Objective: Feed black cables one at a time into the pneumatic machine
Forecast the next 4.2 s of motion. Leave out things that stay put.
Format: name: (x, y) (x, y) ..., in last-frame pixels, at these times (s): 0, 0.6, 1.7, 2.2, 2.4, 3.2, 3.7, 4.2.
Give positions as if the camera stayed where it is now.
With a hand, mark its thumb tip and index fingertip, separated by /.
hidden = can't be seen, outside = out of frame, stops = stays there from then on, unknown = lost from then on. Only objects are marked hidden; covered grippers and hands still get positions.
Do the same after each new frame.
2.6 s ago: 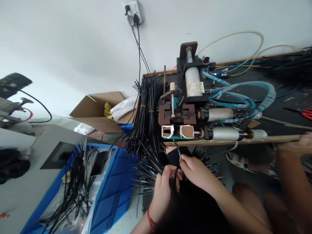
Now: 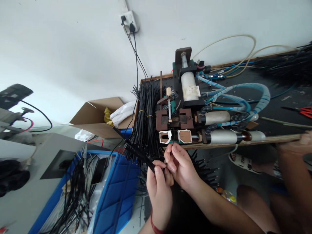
bundle of black cables: (150, 166) (151, 166) (168, 176) (163, 178) (153, 177) (149, 177) (152, 175) (159, 170)
single black cable: hidden hidden hidden (175, 161) (175, 158) (175, 148) (174, 147) (171, 154)
left hand: (157, 165)/(163, 168) (157, 165)/(163, 169) (176, 177)/(183, 178) (171, 176)/(177, 180) (160, 175)/(167, 183) (156, 178)/(168, 188) (160, 174)/(170, 184) (164, 173)/(170, 174)
right hand: (172, 145)/(170, 154) (171, 145)/(167, 153) (190, 161)/(194, 167) (175, 168)/(175, 174) (174, 167)/(174, 176) (177, 153)/(178, 162) (176, 152)/(177, 161) (170, 160)/(173, 171)

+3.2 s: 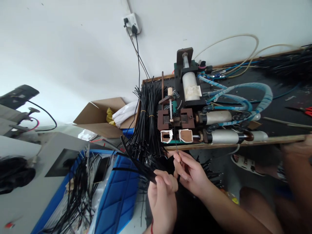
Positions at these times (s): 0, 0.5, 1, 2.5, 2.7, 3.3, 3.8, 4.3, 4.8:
bundle of black cables: (150, 175) (153, 173) (160, 169) (161, 175) stops
single black cable: (176, 147) (175, 147) (172, 154) hidden hidden hidden hidden hidden hidden
left hand: (157, 176)/(169, 187) (161, 173)/(171, 183) (165, 172)/(171, 173) (168, 173)/(173, 174) (167, 171)/(174, 172) stops
right hand: (178, 153)/(178, 161) (177, 151)/(178, 160) (171, 159)/(174, 171) (172, 166)/(176, 170) (173, 163)/(175, 167) stops

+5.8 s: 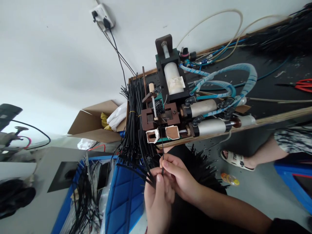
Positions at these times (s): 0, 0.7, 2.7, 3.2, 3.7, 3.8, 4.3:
bundle of black cables: (149, 179) (148, 179) hidden (137, 192) stops
single black cable: (163, 151) (162, 151) (173, 153) (167, 156) (161, 149) stops
right hand: (162, 161)/(164, 168) (161, 162)/(163, 169) (176, 162)/(166, 173) (166, 164)/(165, 179) (162, 152)/(163, 165) stops

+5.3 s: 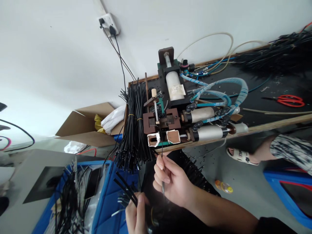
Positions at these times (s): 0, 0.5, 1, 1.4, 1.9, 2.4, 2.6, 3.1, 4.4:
bundle of black cables: (133, 198) (134, 198) (146, 200) (155, 201) (150, 201) (142, 189) (142, 190) (147, 187) (153, 193)
single black cable: (162, 153) (161, 154) (147, 178) hidden hidden hidden hidden hidden hidden
single black cable: hidden hidden hidden (185, 174) (166, 173) (165, 162) (164, 158) (167, 154) hidden
right hand: (163, 156)/(163, 169) (162, 157)/(162, 169) (152, 183)/(159, 195) (193, 175)/(192, 177) (162, 181)/(163, 192) (163, 167)/(165, 178) (163, 162)/(166, 172) (166, 154)/(167, 162) (173, 191)/(174, 192)

